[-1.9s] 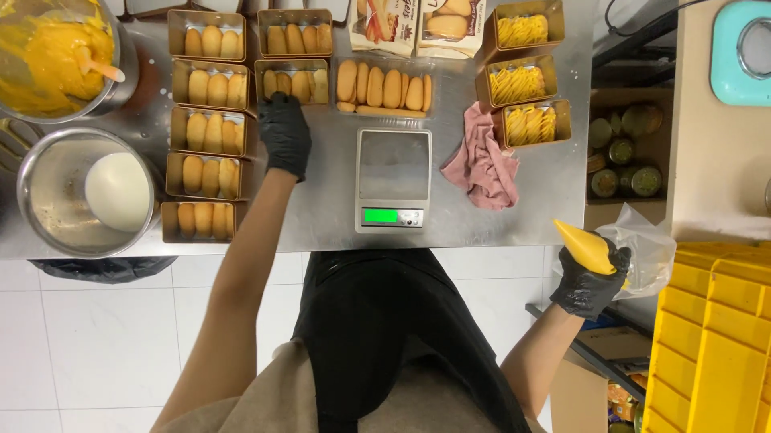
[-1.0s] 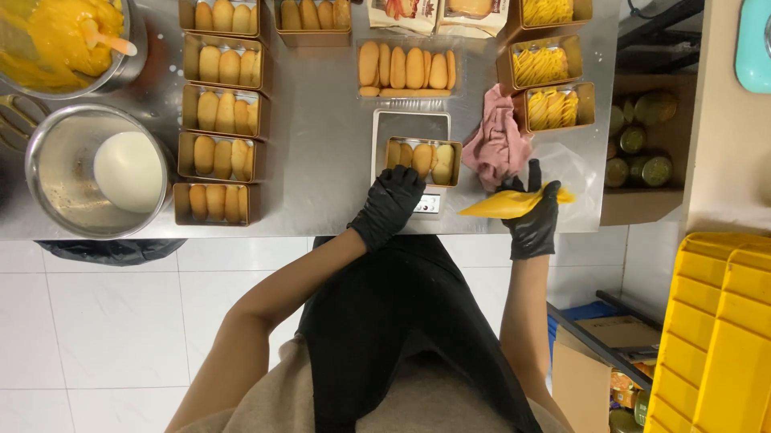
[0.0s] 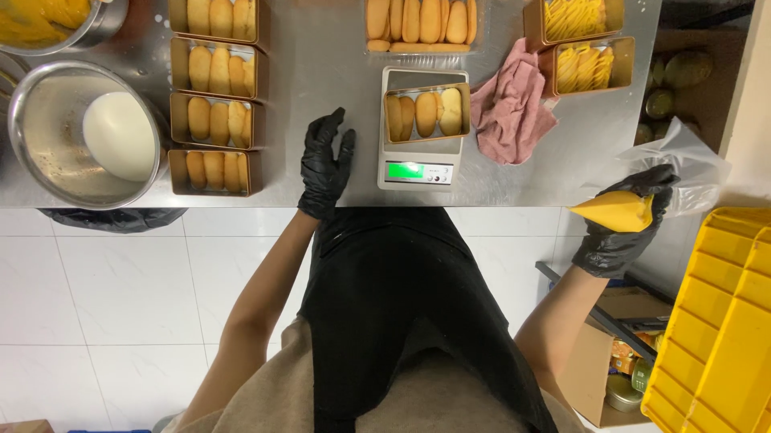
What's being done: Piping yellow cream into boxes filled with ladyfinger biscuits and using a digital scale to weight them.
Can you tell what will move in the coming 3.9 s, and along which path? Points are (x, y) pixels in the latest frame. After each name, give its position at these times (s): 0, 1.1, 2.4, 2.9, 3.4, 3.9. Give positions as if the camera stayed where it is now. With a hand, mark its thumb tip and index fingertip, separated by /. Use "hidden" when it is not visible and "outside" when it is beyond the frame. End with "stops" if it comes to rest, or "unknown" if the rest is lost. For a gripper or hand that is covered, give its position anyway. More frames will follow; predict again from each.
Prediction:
piping bag of yellow cream: (632, 207) (607, 186) (573, 169) (535, 132) (475, 112) (490, 115)
left hand: (355, 138)/(345, 113) (329, 151)/(329, 132) (396, 198)/(394, 200) (331, 157)/(332, 191) stops
right hand: (627, 188)/(659, 173) (655, 172)/(636, 185) (634, 150)/(601, 177) (584, 115)/(578, 110) (486, 92)/(462, 120) (514, 82)/(491, 109)

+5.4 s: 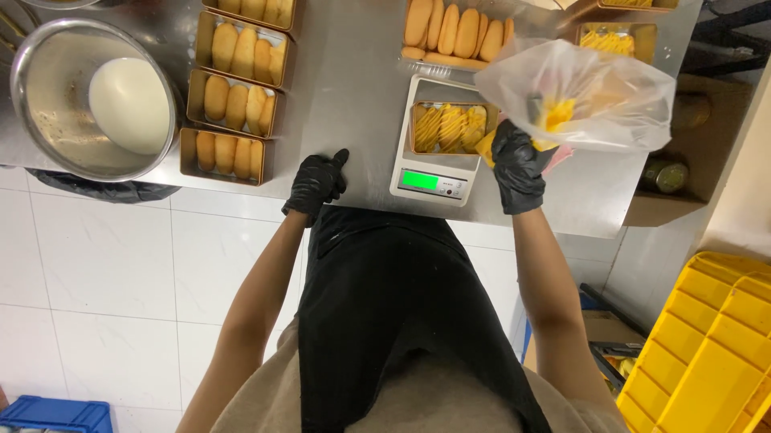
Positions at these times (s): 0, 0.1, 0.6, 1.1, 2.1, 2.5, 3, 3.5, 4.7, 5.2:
piping bag of yellow cream: (536, 126) (543, 125) (581, 139) (498, 123) (558, 122) (585, 139) (575, 150) (540, 131) (594, 145) (571, 135)
left hand: (347, 151)/(341, 184) (347, 151)/(341, 183) (347, 150)/(340, 180) (346, 150)/(339, 179) (348, 151)/(342, 180) (345, 149)/(339, 180) (344, 149)/(338, 181) (348, 148)/(340, 179) (347, 149)/(343, 175) (347, 149)/(346, 166)
right hand: (562, 126)/(534, 109) (565, 112)/(548, 105) (638, 125)/(647, 111) (493, 105)/(476, 126) (558, 133)/(536, 100) (624, 117)/(609, 114) (619, 130)/(602, 136) (533, 113)/(520, 127) (635, 126)/(617, 131) (587, 115)/(565, 128)

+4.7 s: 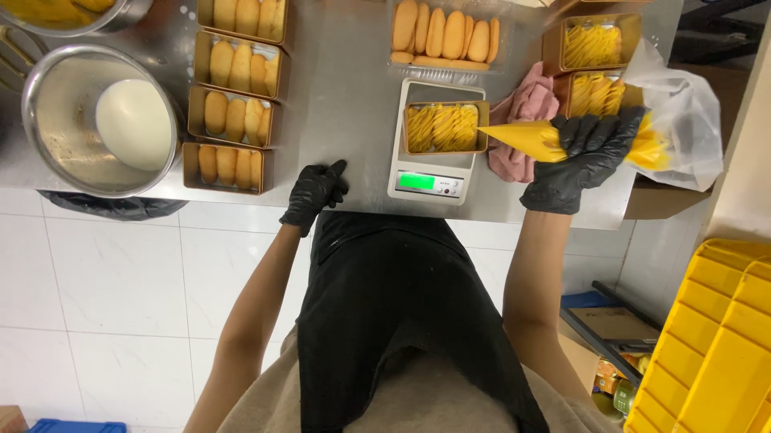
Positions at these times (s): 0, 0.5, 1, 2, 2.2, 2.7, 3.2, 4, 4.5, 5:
piping bag of yellow cream: (584, 141) (561, 133) (646, 234) (627, 297) (645, 273) (630, 233) (656, 252) (631, 219) (576, 170) (519, 122)
gold box of ladyfingers: (446, 127) (446, 127) (447, 121) (589, 165) stops
gold box of ladyfingers: (243, 16) (243, 16) (243, 16) (243, 16) (243, 16) (260, 33) (442, 141) (447, 127) stops
left hand: (343, 162)/(342, 187) (344, 162)/(345, 178) (426, 171)/(456, 76) (496, 141)/(509, 91) (314, 66)/(275, 28) (306, 78)/(296, 73) (464, 180)/(461, 177) (331, 127)/(331, 110) (331, 131)/(331, 115) (332, 134)/(331, 117)
right hand: (623, 119)/(604, 126) (574, 113)/(554, 127) (677, 236)/(659, 243) (648, 304)/(639, 293) (664, 277)/(648, 267) (667, 232)/(651, 240) (694, 252)/(667, 256) (691, 214)/(662, 212) (623, 157)/(589, 162) (520, 100)/(492, 115)

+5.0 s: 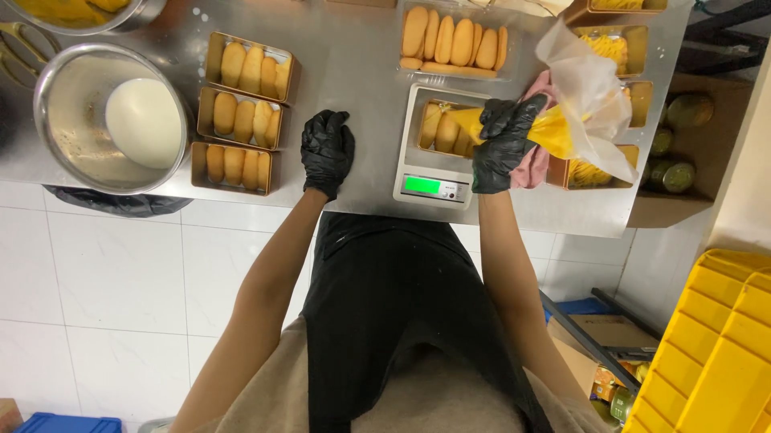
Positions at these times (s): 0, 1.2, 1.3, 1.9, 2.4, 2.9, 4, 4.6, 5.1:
piping bag of yellow cream: (530, 125) (583, 124) (548, 136) (549, 131) (587, 139) (518, 118) (599, 141) (600, 157) (552, 138)
right hand: (531, 103)/(503, 117) (568, 109)/(559, 94) (562, 110)/(557, 92) (557, 126)/(551, 102) (621, 122)/(599, 124) (522, 89)/(510, 86) (625, 120)/(609, 116) (641, 138)/(620, 168) (546, 114)/(539, 115)

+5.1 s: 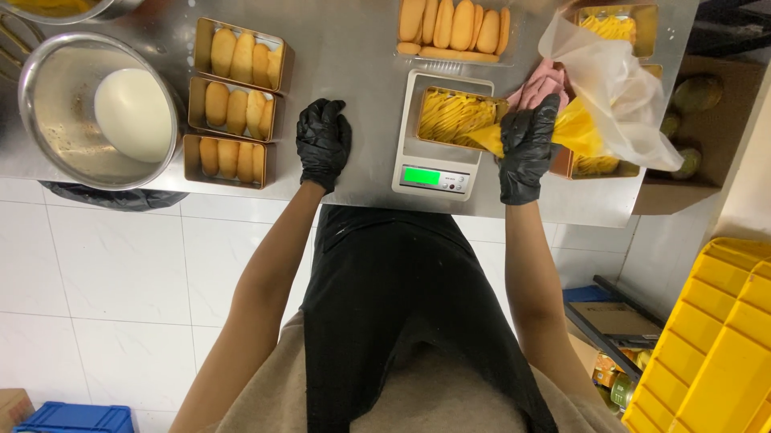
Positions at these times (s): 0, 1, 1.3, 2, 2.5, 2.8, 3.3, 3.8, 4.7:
piping bag of yellow cream: (558, 130) (632, 184) (644, 199) (676, 298) (669, 323) (674, 313) (669, 303) (675, 305) (705, 282)
gold box of ladyfingers: (460, 119) (460, 119) (460, 119) (525, 161) (586, 176) (576, 162) (609, 175) stops
gold box of ladyfingers: hidden hidden hidden outside outside outside outside outside (435, 40)
pink cloth: (541, 88) (541, 88) (541, 88) (541, 88) (541, 88) (541, 88) (536, 71) (523, 57) (539, 86)
left hand: (340, 119)/(341, 102) (339, 118)/(338, 100) (339, 111)/(337, 98) (482, 156)/(467, 156) (546, 179)/(537, 180) (535, 157)/(526, 158) (525, 107)/(538, 90) (506, 87)/(505, 86) (424, 89)/(428, 74)
right hand: (552, 105)/(544, 106) (670, 173)/(652, 197) (670, 200)/(660, 201) (701, 306)/(682, 307) (681, 326)/(678, 320) (692, 320)/(680, 314) (694, 309)/(680, 303) (697, 311)/(686, 298) (737, 291)/(739, 276)

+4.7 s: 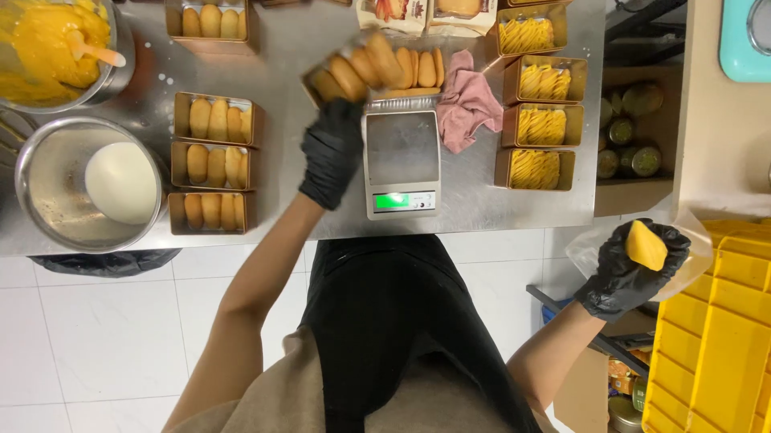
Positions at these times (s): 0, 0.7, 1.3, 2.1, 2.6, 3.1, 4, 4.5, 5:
piping bag of yellow cream: (651, 249) (633, 217) (595, 198) (567, 193) (560, 187) (514, 151) (462, 125) (454, 134) (502, 112)
gold box of ladyfingers: (353, 71) (407, 145) (396, 150) stops
left hand: (354, 114)/(355, 101) (378, 171)/(364, 142) (321, 175)/(318, 158) (427, 200)/(426, 223) (427, 206)/(426, 221) (329, 181)/(324, 182) (323, 179)/(320, 169) stops
right hand: (679, 251)/(679, 238) (668, 217)/(659, 199) (650, 186)/(614, 205) (618, 174)/(588, 201) (611, 170)/(585, 195) (540, 133)/(512, 156) (450, 114)/(435, 139) (454, 117)/(443, 139) (483, 103)/(471, 132)

